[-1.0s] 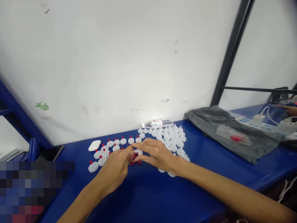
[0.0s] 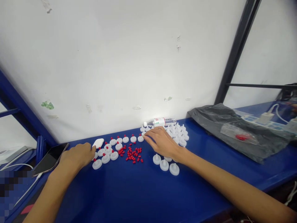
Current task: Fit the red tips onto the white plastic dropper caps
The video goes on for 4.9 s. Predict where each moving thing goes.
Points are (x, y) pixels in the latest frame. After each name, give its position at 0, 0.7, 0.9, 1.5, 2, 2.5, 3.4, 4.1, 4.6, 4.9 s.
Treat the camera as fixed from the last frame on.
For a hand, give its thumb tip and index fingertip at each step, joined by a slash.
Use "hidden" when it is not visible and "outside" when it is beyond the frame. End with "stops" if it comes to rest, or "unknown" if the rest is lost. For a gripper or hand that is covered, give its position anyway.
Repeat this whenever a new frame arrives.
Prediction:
white plastic dropper cap: hidden hidden hidden (151, 134) (142, 147) (141, 144) (140, 148) (108, 158) (86, 165) (86, 165)
small red tip: hidden hidden hidden hidden (137, 148) hidden hidden hidden hidden (84, 160)
left hand: (96, 147)/(90, 154) (121, 154)/(122, 153) (120, 155)/(121, 155) (125, 150)/(125, 152) (134, 149)/(136, 147) (134, 146)/(134, 145) (133, 148)/(133, 161) (92, 144)/(85, 152) (96, 138)/(90, 148) (123, 151)/(123, 153)
right hand: (145, 137)/(144, 139) (153, 131)/(153, 133) (154, 133)/(156, 137) (148, 138)/(147, 134) (142, 153)/(139, 149) (143, 148)/(139, 146) (145, 151)/(135, 139) (142, 145)/(135, 136) (155, 132)/(152, 132) (158, 133)/(158, 134)

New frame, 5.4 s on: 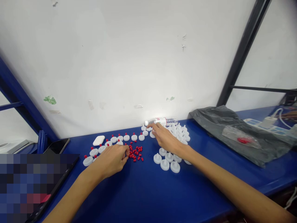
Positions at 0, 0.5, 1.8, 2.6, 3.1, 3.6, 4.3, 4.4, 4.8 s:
white plastic dropper cap: (153, 134) (149, 139) (143, 143) (142, 147) (146, 138) (155, 140) (150, 140) stops
small red tip: hidden hidden (137, 144) (136, 147) (141, 139) (153, 137) hidden hidden hidden
left hand: (125, 156)/(127, 160) (122, 154)/(123, 155) (136, 145)/(137, 143) (133, 148)/(133, 157) (134, 143)/(134, 148) (124, 138)/(125, 143) (123, 149)/(124, 150) (122, 149)/(124, 152) (122, 145)/(125, 148)
right hand: (155, 133)/(147, 128) (146, 141)/(145, 139) (142, 152)/(139, 139) (140, 153)/(138, 144) (147, 141)/(141, 137) (152, 139)/(152, 138) (149, 136)/(152, 142) (149, 134)/(150, 138) (141, 130)/(142, 132)

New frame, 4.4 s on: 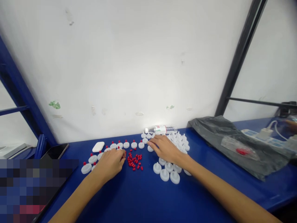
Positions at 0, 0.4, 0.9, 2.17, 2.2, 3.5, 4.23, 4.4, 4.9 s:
white plastic dropper cap: hidden hidden (147, 135) (146, 151) (146, 152) (143, 147) (144, 151) (150, 141) (150, 156)
small red tip: hidden hidden hidden hidden hidden (137, 148) (144, 141) (146, 139) (149, 150)
left hand: (122, 156)/(123, 159) (122, 152)/(125, 155) (127, 151)/(131, 152) (136, 155)/(143, 152) (136, 155)/(143, 152) (137, 149)/(137, 156) (140, 150)/(137, 160) (135, 151)/(133, 158) (133, 166)/(132, 166)
right hand: (149, 142)/(150, 146) (141, 137)/(143, 140) (148, 136)/(143, 132) (144, 154)/(136, 145) (143, 154)/(136, 145) (144, 153)/(139, 142) (142, 154)/(137, 148) (147, 145)/(145, 139) (145, 155)/(147, 153)

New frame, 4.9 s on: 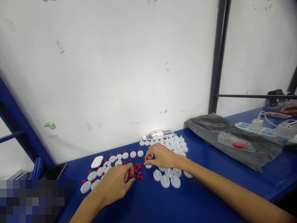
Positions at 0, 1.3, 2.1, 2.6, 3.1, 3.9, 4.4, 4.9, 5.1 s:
white plastic dropper cap: hidden (144, 160) (143, 161) (140, 162) (140, 163) (156, 148) (155, 153) stops
small red tip: hidden (138, 164) (140, 166) hidden hidden hidden (154, 149) stops
left hand: (133, 178)/(132, 178) (135, 163)/(136, 166) (140, 163)/(137, 154) (141, 165)/(143, 157) (138, 167)/(141, 159) (134, 168)/(138, 167) (143, 177)/(145, 179) (142, 174)/(143, 175) (141, 172)/(144, 171)
right hand: (144, 164)/(146, 161) (144, 164)/(140, 158) (143, 165)/(139, 161) (144, 168)/(140, 168) (141, 170)/(140, 169) (155, 146)/(155, 144) (155, 145)/(157, 145) (161, 146)/(159, 148) (155, 143)/(156, 144)

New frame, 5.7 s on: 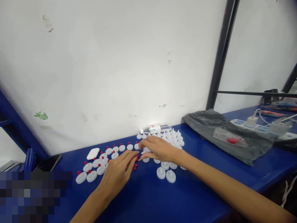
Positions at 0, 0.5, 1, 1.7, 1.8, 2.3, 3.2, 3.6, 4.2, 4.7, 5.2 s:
white plastic dropper cap: (146, 151) (146, 156) (143, 153) (144, 162) (144, 162) (144, 161) (150, 135) (154, 137) (156, 142) (152, 146) hidden
small red tip: (137, 155) (137, 155) (136, 155) hidden hidden hidden (147, 138) (150, 135) (155, 137) hidden hidden
left hand: (134, 159)/(139, 153) (137, 162)/(143, 158) (134, 156)/(136, 154) (139, 162)/(138, 183) (139, 162)/(138, 183) (137, 168)/(137, 177) (127, 156)/(128, 162) (131, 158)/(132, 165) (134, 169)/(135, 169) (134, 164)/(134, 165) (131, 159)/(136, 157)
right hand: (141, 161)/(141, 149) (138, 167)/(139, 153) (139, 165)/(135, 150) (137, 166)/(136, 159) (137, 166)/(136, 159) (137, 170)/(135, 157) (151, 138)/(147, 133) (151, 136)/(152, 135) (155, 139)/(157, 141) (150, 138)/(157, 147) (146, 154)/(149, 152)

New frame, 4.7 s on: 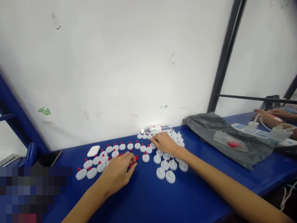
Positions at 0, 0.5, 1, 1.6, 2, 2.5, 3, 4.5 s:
white plastic dropper cap: hidden hidden hidden (146, 154) (145, 155) (141, 151) hidden (157, 143)
small red tip: hidden hidden (137, 158) (136, 155) (135, 154) (134, 151) hidden (156, 140)
left hand: (135, 162)/(135, 163) (132, 158)/(136, 156) (133, 158)/(137, 156) (138, 161)/(143, 158) (138, 162)/(143, 160) (132, 154)/(134, 152) (131, 161)/(133, 171) (135, 158)/(136, 159)
right hand: (151, 138)/(157, 147) (147, 154)/(149, 152) (149, 151)/(152, 149) (140, 161)/(142, 156) (140, 161)/(139, 154) (141, 156)/(133, 147) (144, 160)/(129, 153) (155, 143)/(157, 142)

